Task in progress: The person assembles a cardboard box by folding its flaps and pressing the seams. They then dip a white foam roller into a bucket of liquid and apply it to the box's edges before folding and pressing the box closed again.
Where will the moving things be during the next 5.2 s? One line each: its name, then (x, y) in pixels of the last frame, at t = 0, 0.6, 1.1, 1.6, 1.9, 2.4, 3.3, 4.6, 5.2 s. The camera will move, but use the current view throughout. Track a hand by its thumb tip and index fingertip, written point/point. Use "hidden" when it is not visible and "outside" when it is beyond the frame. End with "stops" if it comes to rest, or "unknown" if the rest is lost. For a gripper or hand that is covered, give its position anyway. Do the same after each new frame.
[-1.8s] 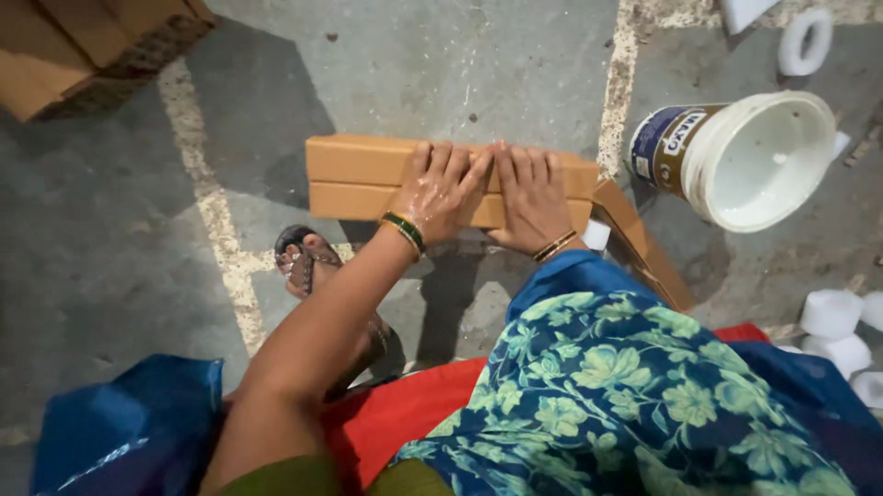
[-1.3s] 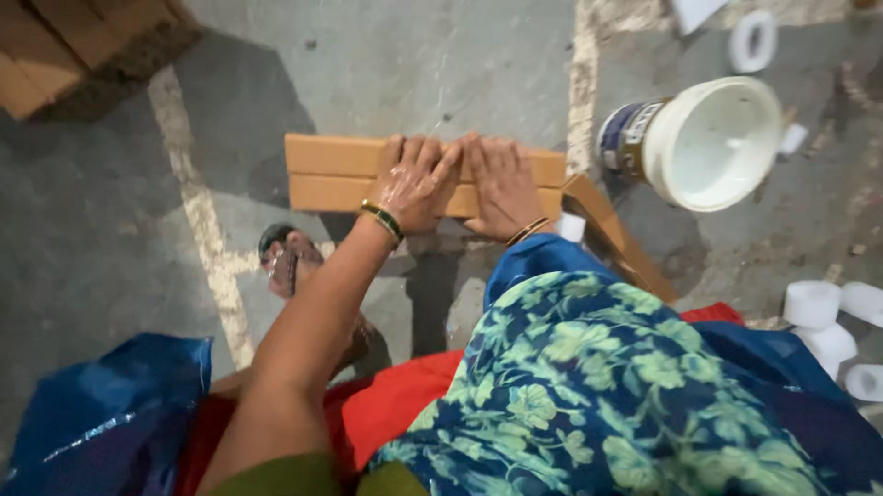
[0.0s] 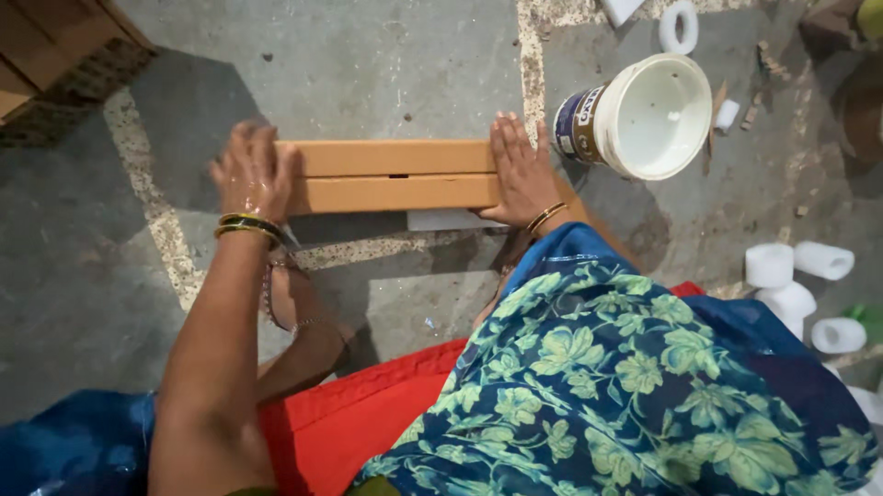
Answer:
left hand: (294, 144)/(273, 126) (232, 128)/(243, 135) (265, 133)/(267, 139) (266, 136)/(274, 142) (261, 130)/(269, 134) (260, 137)/(269, 140) (268, 137)/(277, 143) (270, 138)/(279, 148) (273, 133)/(282, 141)
right hand: (475, 213)/(497, 122) (292, 178)/(283, 116) (468, 155)/(489, 103) (475, 159)/(497, 105) (389, 188)/(404, 126) (508, 162)/(519, 131) (514, 172)/(518, 156) (493, 171)/(500, 163) (439, 174)/(463, 154)

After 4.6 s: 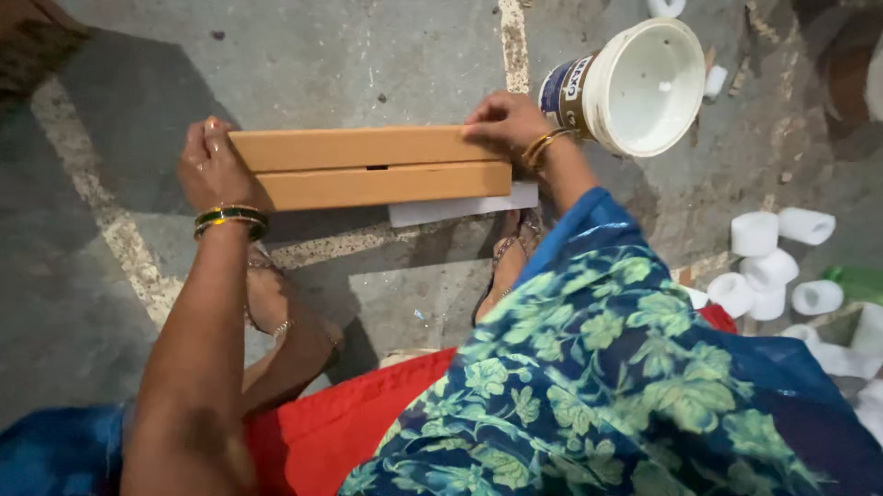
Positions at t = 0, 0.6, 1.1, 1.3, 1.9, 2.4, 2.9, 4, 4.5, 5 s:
long brown cardboard box: (374, 165) (376, 169) (375, 171) (379, 165) (372, 163) (351, 137) (359, 138) (361, 121) (354, 111) (337, 97)
left hand: (212, 122)/(225, 132) (214, 115)/(227, 124) (217, 128)/(223, 129) (220, 122)/(223, 121) (207, 128)/(215, 135) (384, 199)/(366, 103) (362, 180)/(367, 106) (267, 167)/(220, 60) (277, 183)/(258, 171) (112, 78)/(152, 59)
right hand: (472, 137)/(478, 127) (413, 146)/(437, 121) (474, 122)/(494, 76) (312, 164)/(322, 95) (474, 140)/(495, 85) (427, 183)/(423, 92) (434, 185)/(427, 100) (445, 162)/(443, 46) (461, 189)/(453, 139) (529, 75)/(514, 61)

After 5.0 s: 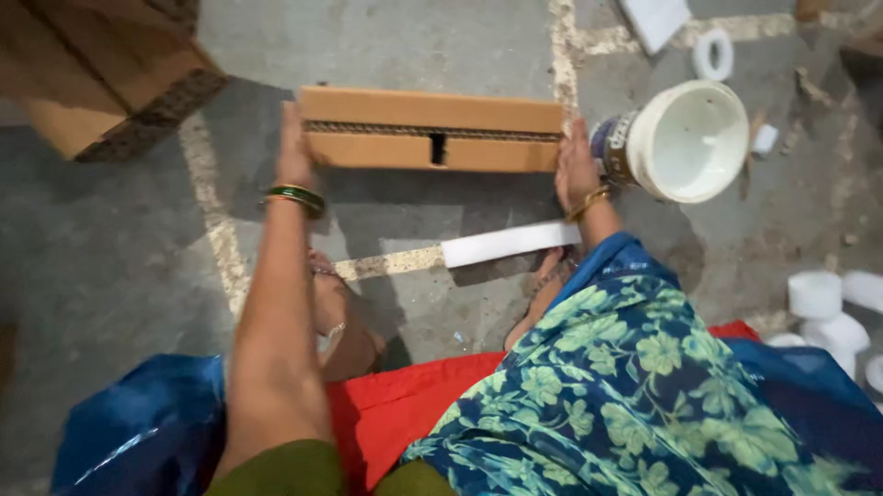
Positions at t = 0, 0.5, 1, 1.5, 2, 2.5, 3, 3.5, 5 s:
long brown cardboard box: (433, 131) (464, 161) (462, 154) (459, 162) (452, 163) (470, 158) (463, 162) (469, 185) (460, 183)
left hand: (282, 103)/(306, 97) (390, 128)/(367, 106) (410, 136)/(394, 126) (456, 143)/(448, 127) (449, 148)/(440, 135) (395, 123)/(381, 125) (401, 123)/(387, 113) (326, 161)/(333, 176) (331, 156)/(332, 175)
right hand: (597, 122)/(584, 113) (563, 127)/(577, 100) (525, 136)/(532, 107) (471, 143)/(481, 105) (462, 147)/(473, 105) (422, 132)/(430, 88) (417, 141)/(429, 101) (618, 185)/(625, 189) (630, 162)/(611, 160)

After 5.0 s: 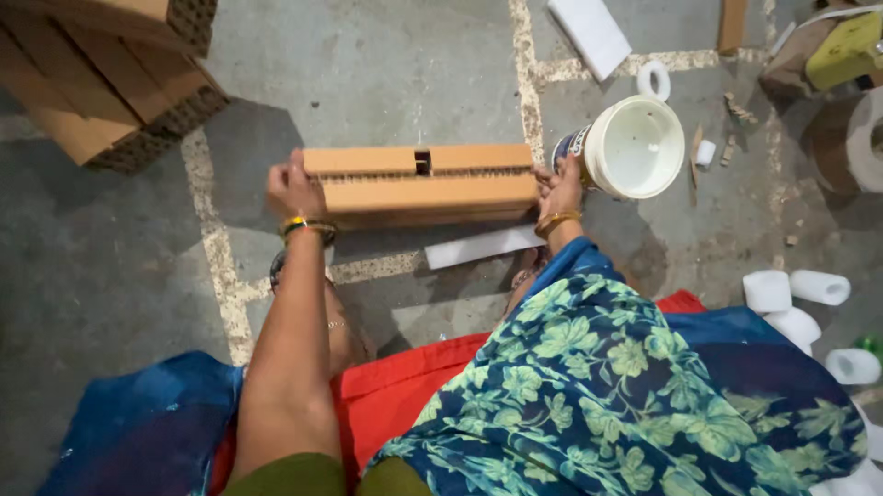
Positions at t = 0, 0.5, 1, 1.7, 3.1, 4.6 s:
long brown cardboard box: (421, 185) (415, 176) (409, 151) (403, 164) (417, 177) (399, 188)
left hand: (303, 162)/(305, 181) (373, 159)/(355, 146) (376, 146)/(359, 136) (396, 131)/(387, 134) (350, 139)/(339, 141) (366, 191)/(362, 201)
right hand: (563, 159)/(549, 161) (479, 142)/(484, 124) (465, 128)/(466, 103) (405, 118)/(406, 88) (396, 151)/(403, 122) (432, 176)/(479, 136)

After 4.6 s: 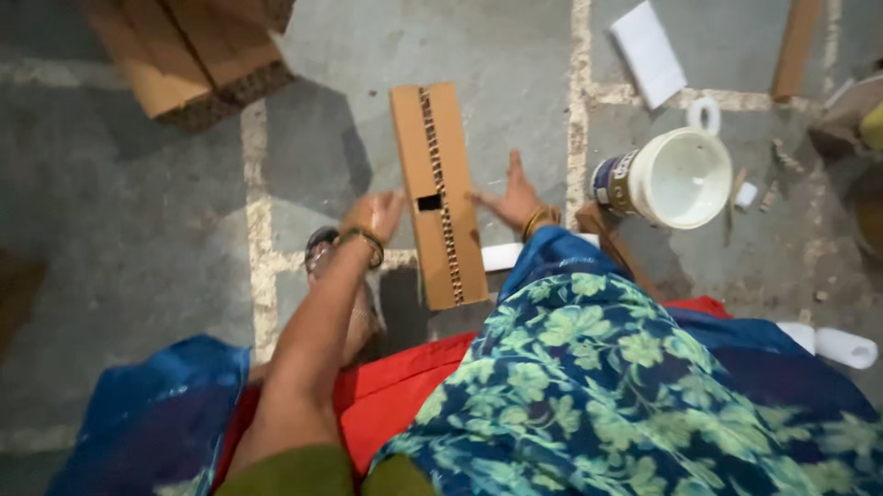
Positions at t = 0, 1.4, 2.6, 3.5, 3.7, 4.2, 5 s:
long brown cardboard box: (439, 196) (397, 133) (448, 140) (468, 125) (472, 121) (477, 134) (472, 117)
long white foam strip: (508, 255) hidden (771, 169) (679, 228) stops
left hand: (404, 196)/(398, 203) (383, 156)/(413, 173) (436, 88)/(436, 103) (420, 184)/(405, 88) (421, 172)/(405, 85) (418, 174)/(412, 98) (366, 95)/(365, 92)
right hand: (475, 187)/(530, 146) (476, 207)/(495, 128) (738, 211)/(808, 216) (557, 163)/(570, 83) (553, 138)/(555, 70) (562, 155)/(551, 89) (616, 63)/(566, 64)

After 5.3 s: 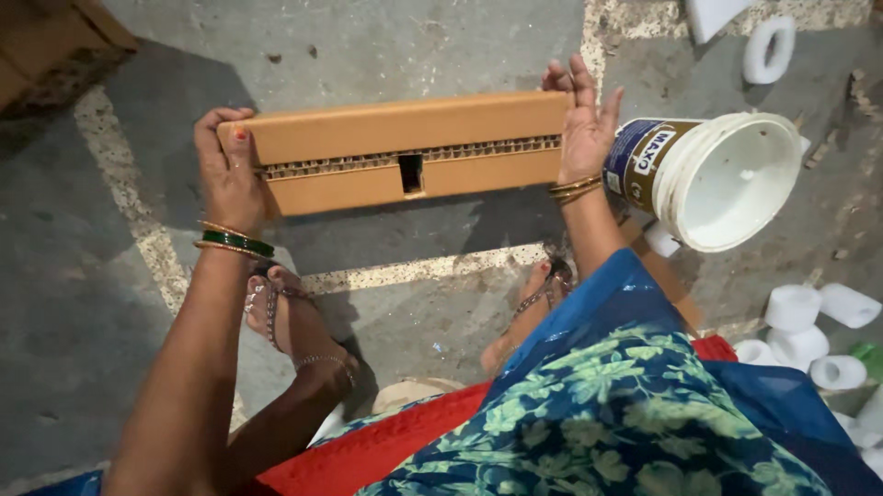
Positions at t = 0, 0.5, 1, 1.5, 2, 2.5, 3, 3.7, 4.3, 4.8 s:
long brown cardboard box: (406, 152) (401, 154) (391, 150) (396, 152) (399, 163) (397, 156) (397, 163) (415, 230) (407, 213) (417, 233)
left hand: (237, 125)/(236, 114) (229, 131)/(224, 122) (221, 147)/(220, 123) (217, 143)/(227, 137) (213, 149)/(221, 144) (342, 247)/(296, 133) (330, 213)/(324, 130) (362, 243)/(330, 200) (407, 236)/(380, 162) (214, 192)/(211, 159)
right hand: (622, 88)/(574, 54) (656, 102)/(612, 43) (603, 102)/(558, 63) (566, 94)/(546, 76) (571, 74)/(544, 87) (496, 216)/(520, 108) (480, 188)/(494, 100) (477, 230)/(494, 178) (457, 198)/(475, 152) (628, 162)/(595, 139)

